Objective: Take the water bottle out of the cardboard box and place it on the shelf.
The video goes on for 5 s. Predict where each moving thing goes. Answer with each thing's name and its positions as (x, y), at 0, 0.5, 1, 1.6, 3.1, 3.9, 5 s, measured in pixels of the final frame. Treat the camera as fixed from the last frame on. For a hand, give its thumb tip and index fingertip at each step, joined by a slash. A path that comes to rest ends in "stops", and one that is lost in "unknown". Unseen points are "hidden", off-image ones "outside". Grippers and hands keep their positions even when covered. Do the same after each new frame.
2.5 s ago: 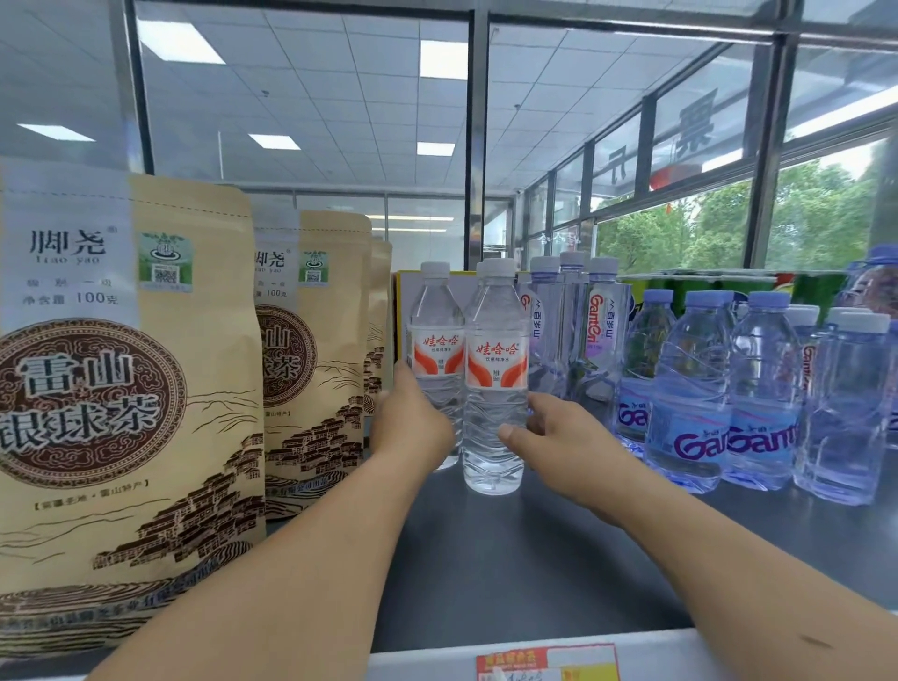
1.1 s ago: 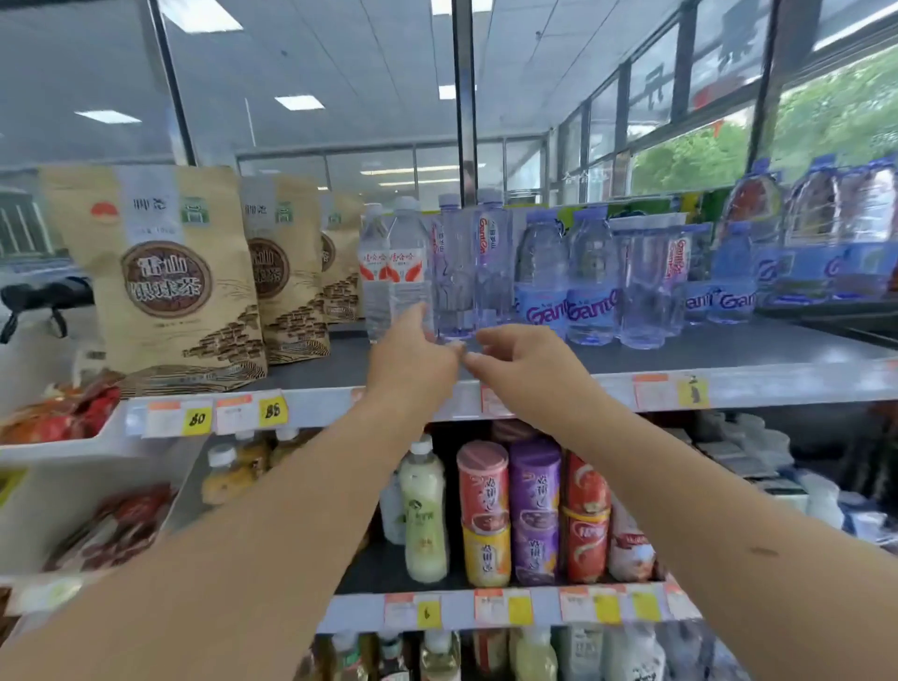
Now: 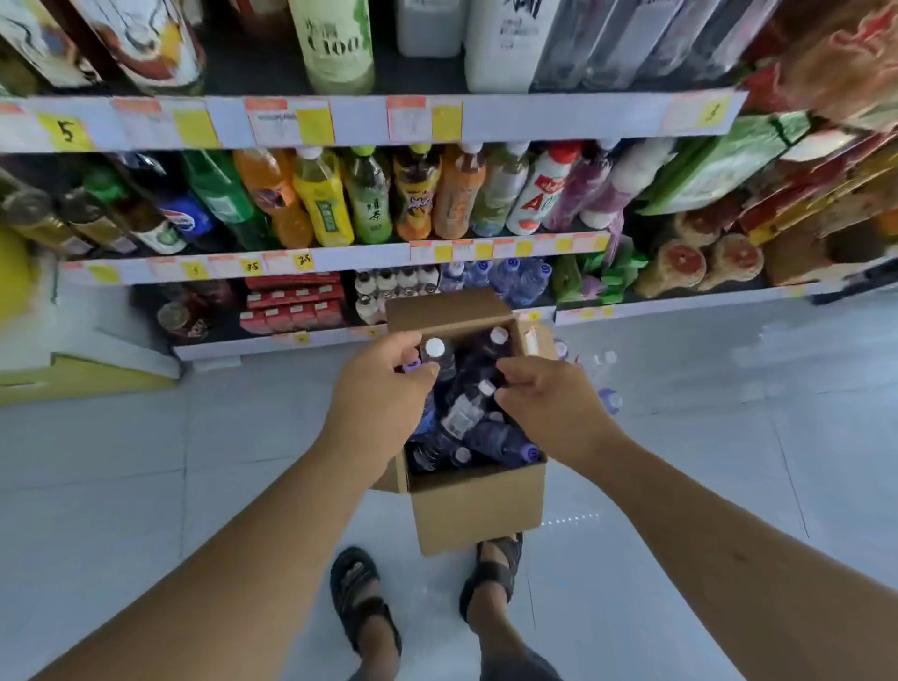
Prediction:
clear water bottle with red label: (438, 368) (434, 365) (444, 350) hidden hidden hidden hidden
left hand: (431, 363)/(433, 334) (422, 396)/(418, 377) (430, 368)/(436, 337) unknown
right hand: (500, 392)/(492, 373) (427, 368)/(438, 349) (447, 343)/(461, 342) unknown

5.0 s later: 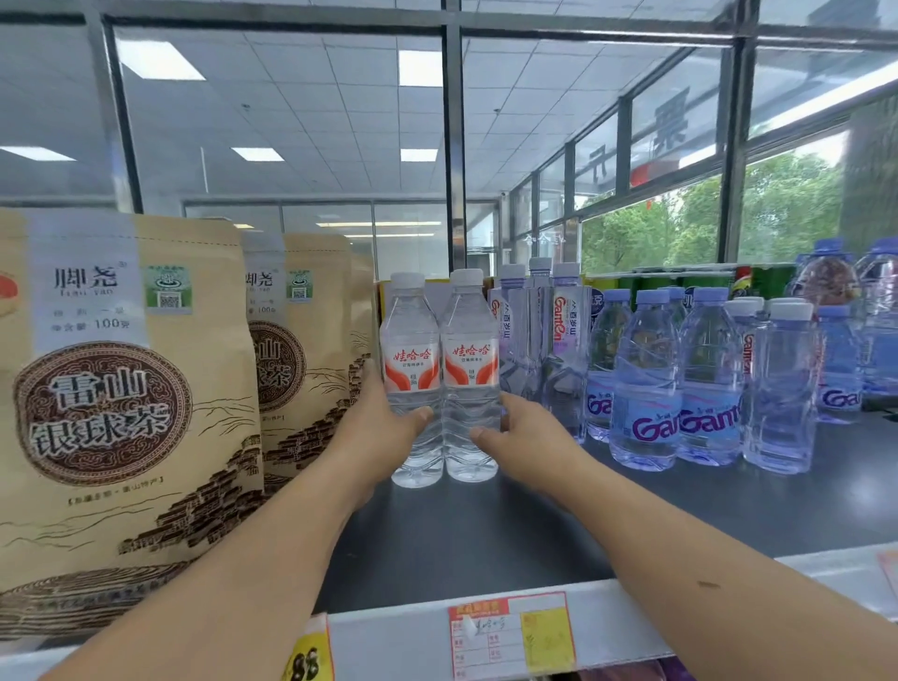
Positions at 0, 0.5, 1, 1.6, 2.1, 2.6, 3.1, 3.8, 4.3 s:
left hand: (431, 410)/(394, 353) (543, 469)/(458, 392) outside outside outside outside unknown
right hand: (472, 427)/(476, 406) (534, 470)/(538, 420) outside outside outside outside unknown

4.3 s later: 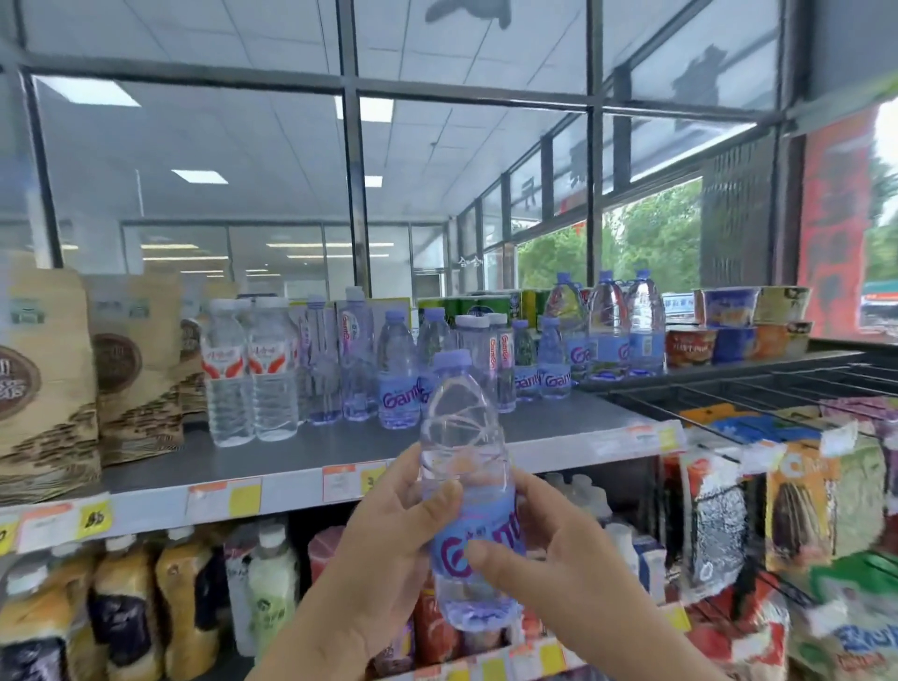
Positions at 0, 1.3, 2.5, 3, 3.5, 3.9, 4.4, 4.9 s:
blue-capped Ganten water bottle: (467, 491) (444, 373) stops
left hand: (477, 488)/(477, 443) (456, 405)/(433, 373) (446, 413)/(436, 390) outside outside outside outside outside
right hand: (464, 548)/(469, 482) (451, 409)/(459, 406) (458, 429)/(467, 409) outside outside outside outside outside

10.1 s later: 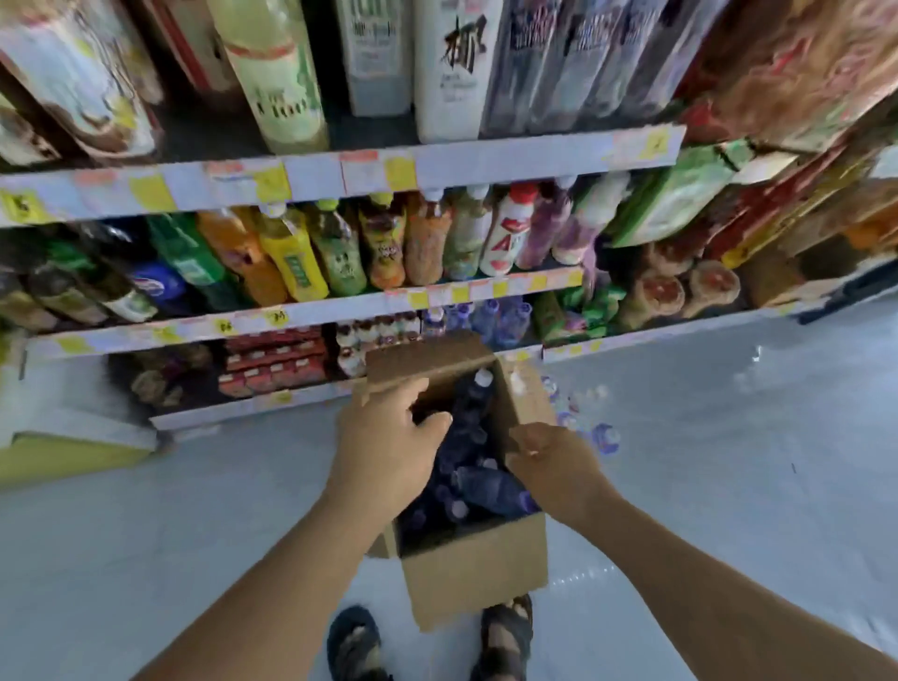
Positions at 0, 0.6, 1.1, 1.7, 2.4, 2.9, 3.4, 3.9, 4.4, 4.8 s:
left hand: (444, 409)/(426, 373) (447, 427)/(437, 402) (476, 438)/(456, 375) unknown
right hand: (512, 458)/(506, 456) (453, 407)/(479, 396) (455, 411)/(482, 386) unknown

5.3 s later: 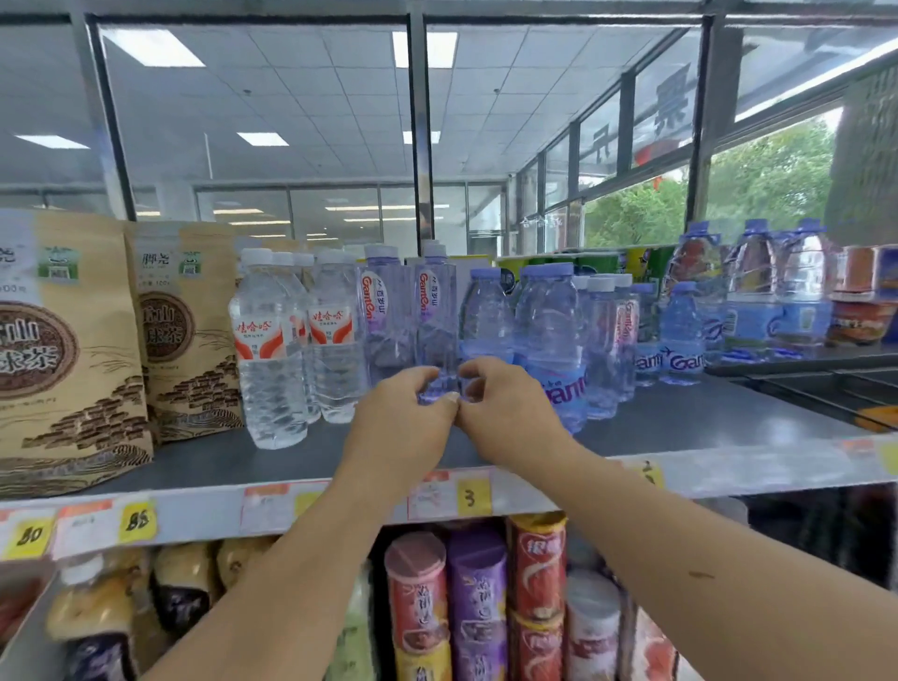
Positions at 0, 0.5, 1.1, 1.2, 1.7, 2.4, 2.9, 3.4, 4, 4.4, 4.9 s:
blue-capped Ganten water bottle: hidden hidden outside outside outside outside outside (802, 656) (617, 343) (499, 356) (496, 356)
left hand: (454, 392)/(437, 362) outside/(578, 680) outside outside outside outside outside (828, 662)/(747, 533) (640, 362)/(610, 312) (507, 382)/(495, 337) (499, 379)/(492, 342)
right hand: (450, 401)/(458, 368) outside outside outside outside outside outside outside/(734, 592) (589, 401)/(614, 337) (519, 396)/(552, 330) (563, 380)/(585, 344)

